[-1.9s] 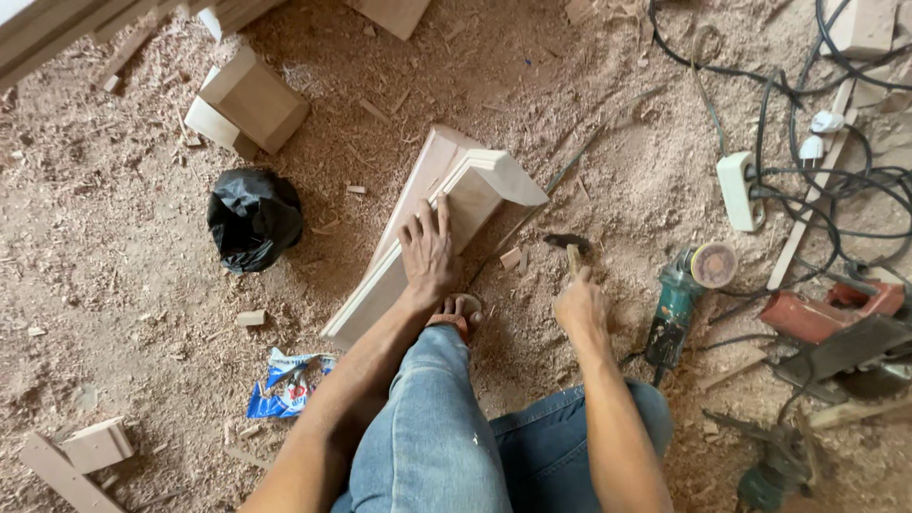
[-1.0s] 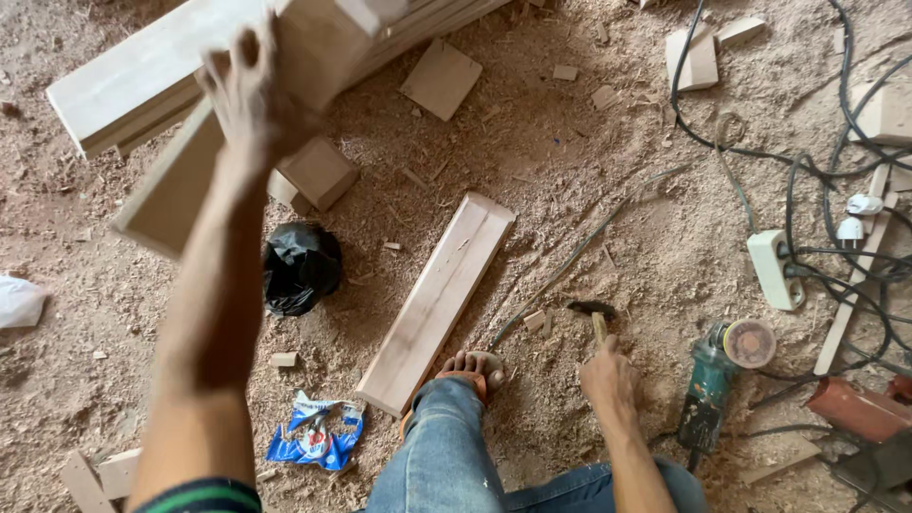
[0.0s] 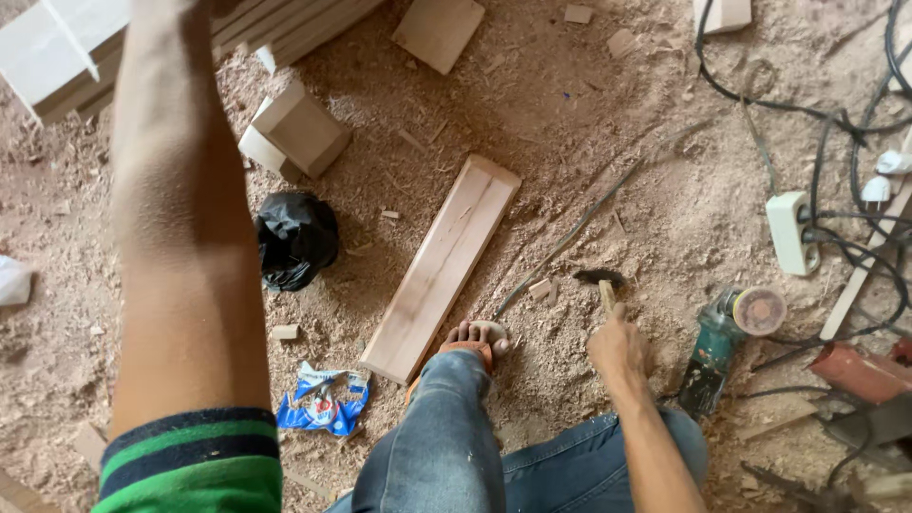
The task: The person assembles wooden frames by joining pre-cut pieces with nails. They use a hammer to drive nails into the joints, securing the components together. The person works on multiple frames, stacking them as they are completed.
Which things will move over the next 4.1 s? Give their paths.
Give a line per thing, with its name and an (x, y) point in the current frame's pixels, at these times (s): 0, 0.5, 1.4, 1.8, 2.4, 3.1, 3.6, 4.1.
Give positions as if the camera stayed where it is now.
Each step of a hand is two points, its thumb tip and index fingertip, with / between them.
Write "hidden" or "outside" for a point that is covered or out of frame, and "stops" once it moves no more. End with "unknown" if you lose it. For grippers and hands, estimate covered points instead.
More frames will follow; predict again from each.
L-shaped wooden frame assembly: (111, 26) (115, 75) (115, 75) (115, 75) (115, 75) (115, 75) (115, 75) hidden
short bevelled wooden piece with nails: (437, 30) (437, 30) (437, 30) (483, 155) (498, 232) (492, 218) stops
small wooden block: (722, 13) (722, 13) (722, 13) (722, 13) (722, 13) outside (634, 110) (535, 201)
hammer with wooden handle: (607, 296) (599, 312) (623, 311) (634, 309) (574, 314) (574, 314) (574, 314) hidden
left hand: (304, 69)/(276, 4) (440, 203)/(433, 179) (449, 74)/(425, 67) (486, 194)/(444, 160) (505, 251)/(479, 204) (508, 256)/(477, 200) (500, 249)/(473, 199) (485, 258)/(459, 190)
right hand: (610, 333)/(625, 313) (616, 342)/(627, 324) (602, 345)/(624, 325) (605, 348)/(621, 329) (685, 136)/(686, 136) (740, 59)/(752, 46) (693, 189)/(729, 190) (595, 260)/(607, 243)

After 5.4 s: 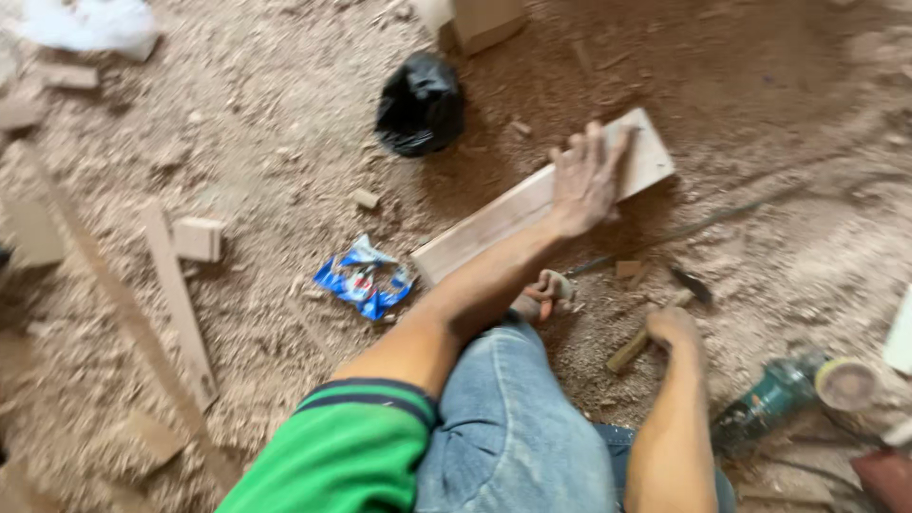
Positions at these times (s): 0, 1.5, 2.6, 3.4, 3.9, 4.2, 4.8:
short bevelled wooden piece with nails: (636, 154) (665, 184) (655, 155) (665, 168) stops
hammer with wooden handle: (658, 322) (652, 341) stops
left hand: (615, 214)/(631, 116) (690, 161)/(680, 114) (657, 139)/(662, 116) (666, 144)/(667, 124) stops
right hand: (649, 292)/(649, 306) (634, 203)/(671, 183) (641, 180)/(677, 175) (635, 220)/(686, 192) (639, 224)/(704, 193) (637, 220)/(704, 195) (645, 218)/(704, 197)

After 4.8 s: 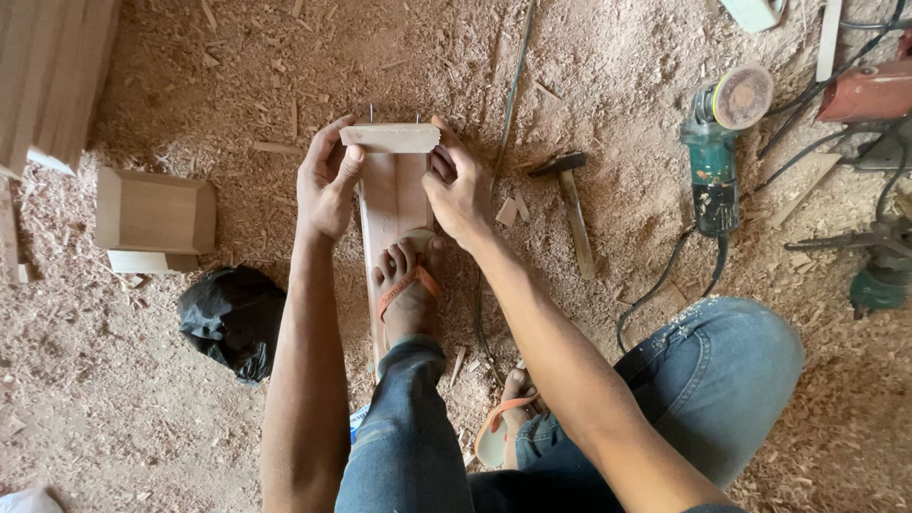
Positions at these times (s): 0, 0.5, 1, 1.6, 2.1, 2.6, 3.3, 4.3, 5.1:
short bevelled wooden piece with nails: (390, 138) (396, 135) (418, 139) (420, 134) (409, 124) (405, 111) (398, 122) (386, 107) (379, 104)
hammer with wooden handle: (573, 208) (573, 208) (573, 208) (583, 196) (518, 6) outside (433, 101) (427, 80) (423, 84)
left hand: (361, 149)/(350, 118) (353, 122)/(328, 87) (406, 139)/(404, 129) (410, 136)/(405, 129) (421, 139)/(395, 130) (396, 130)/(396, 124) (393, 125)/(389, 118) (354, 112)/(346, 90) (358, 110)/(341, 89)
right hand: (438, 174)/(441, 114) (432, 157)/(416, 127) (450, 153)/(434, 121) (568, 199)/(577, 196) (533, 41)/(517, 45) outside (467, 108)/(437, 88) (449, 100)/(435, 68) (443, 118)/(429, 74)

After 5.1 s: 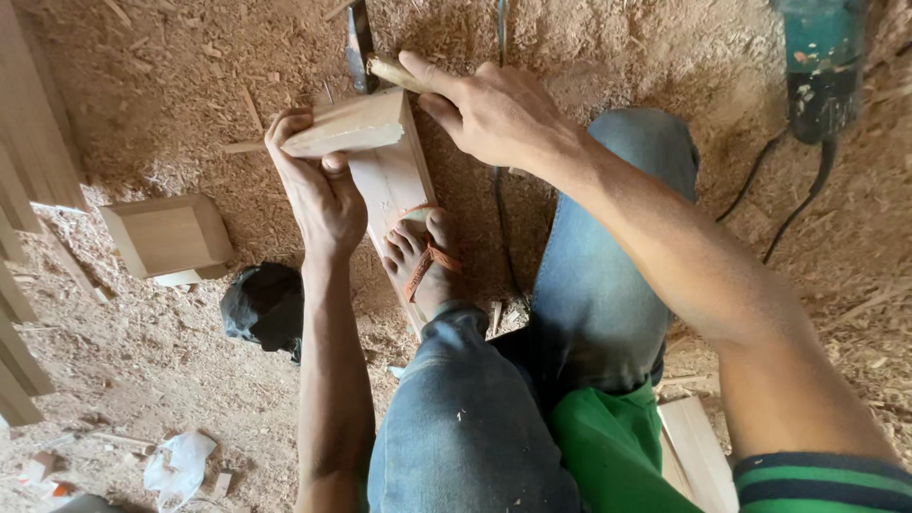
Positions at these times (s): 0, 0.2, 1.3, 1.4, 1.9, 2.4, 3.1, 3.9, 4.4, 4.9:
short bevelled wooden piece with nails: (349, 125) (355, 125) (317, 88) (319, 86) (336, 96) (366, 119) (362, 116) (366, 108) (372, 106) (366, 118)
hammer with wooden handle: (395, 74) (398, 80) (372, 49) outside outside (358, 14) (354, 17) (350, 20) (392, 36) (431, 52)
left hand: (327, 146)/(304, 121) (309, 151)/(316, 119) (313, 137)/(321, 104) (322, 141)/(323, 109) (327, 146)/(327, 115) (331, 144)/(330, 116) (326, 142)/(322, 114) (335, 138)/(325, 107) (341, 142)/(331, 107) (339, 150)/(328, 116)
right hand: (430, 109)/(398, 61) (431, 109)/(405, 59) outside/(397, 7) outside (456, 27)/(431, 14) (389, 28)/(358, 24) (405, 33)/(401, 37) (379, 12)/(372, 21) (466, 9)/(455, 10) (478, 41)/(455, 34)

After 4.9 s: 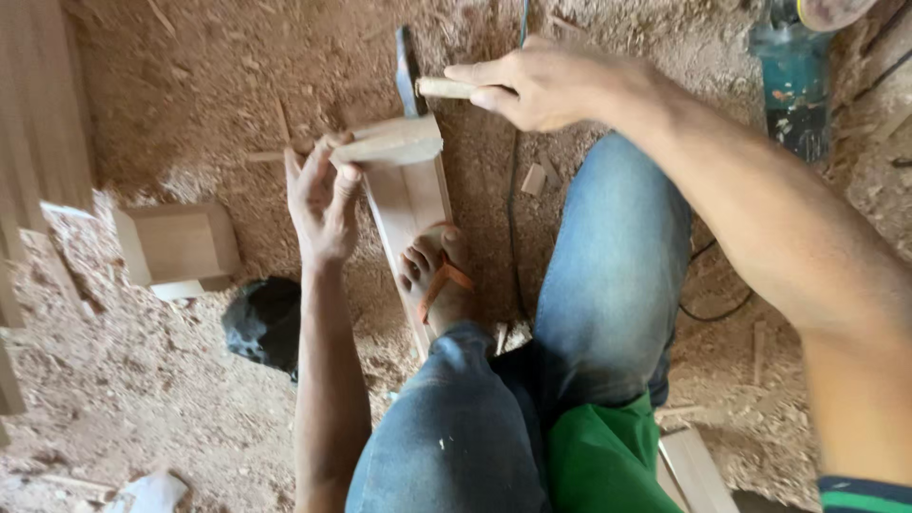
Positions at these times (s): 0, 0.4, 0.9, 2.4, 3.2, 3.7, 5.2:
long bevelled wooden plank: (410, 211) (410, 211) (410, 211) (410, 211) (410, 211) (410, 211) (470, 263)
short bevelled wooden piece with nails: (389, 141) (391, 140) (397, 141) (389, 144) (453, 142) (453, 142) (401, 185)
hammer with wooden handle: (446, 88) (464, 78) hidden (530, 69) (603, 43) (575, 34) (629, 104)
left hand: (355, 170)/(346, 139) (361, 165)/(350, 134) (372, 169)/(358, 138) (353, 175)/(348, 137) (453, 420)/(496, 355) outside (485, 287)/(448, 258)
right hand: (489, 82)/(469, 75) (506, 59)/(504, 61) outside/(492, 21) (581, 103)/(559, 83) (607, 63)/(628, 85) (607, 31)/(618, 53) (688, 122)/(671, 116)

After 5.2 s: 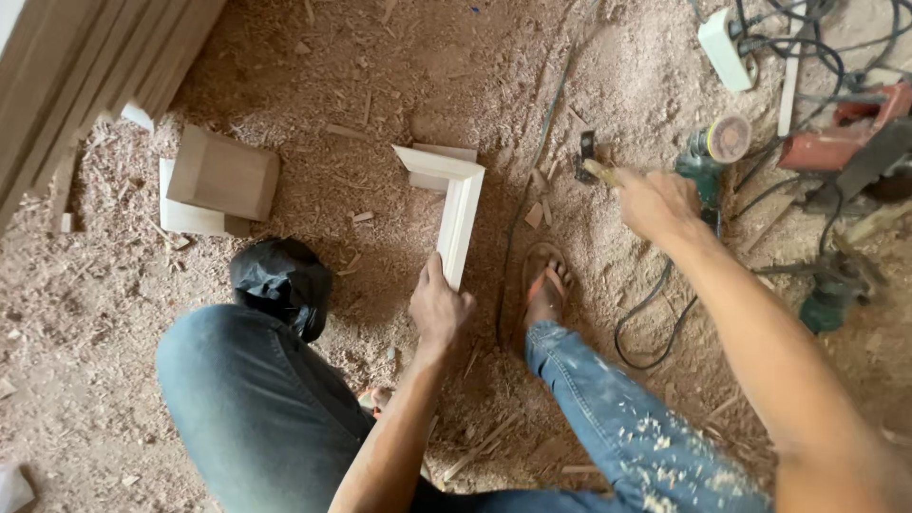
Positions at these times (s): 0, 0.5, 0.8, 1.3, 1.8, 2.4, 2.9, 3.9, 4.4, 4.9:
L-shaped wooden frame assembly: (14, 31) (14, 31) (14, 31) (14, 31) (14, 31) (14, 31) (14, 31) (14, 31) (23, 18) (345, 125)
long bevelled wooden plank: (452, 264) (462, 258) (457, 259) (459, 249) (460, 246) (465, 257) (462, 270) (563, 194) (551, 207) (532, 181)
short bevelled wooden piece with nails: (435, 162) (444, 154) (438, 156) (445, 153) (440, 146) (447, 153) (450, 150) outside outside outside
hammer with wooden handle: (604, 172) (593, 182) (526, 188) (520, 160) (620, 211) stops
left hand: (458, 290)/(435, 254) (458, 300)/(437, 255) (457, 296)/(432, 253) (470, 284)/(442, 244) (466, 273)/(435, 237) (472, 275)/(440, 237) (488, 280)/(442, 235) (222, 135)/(188, 88) (107, 170)/outside (392, 232)/(317, 215)
right hand: (640, 197)/(629, 193) (599, 198)/(594, 181) (525, 196)/(535, 188) (525, 179)/(534, 195) (589, 289)/(557, 271) (639, 385)/(585, 348) (576, 282)/(576, 263) (552, 255)/(518, 212) (553, 245)/(513, 207) (546, 227)/(504, 189)

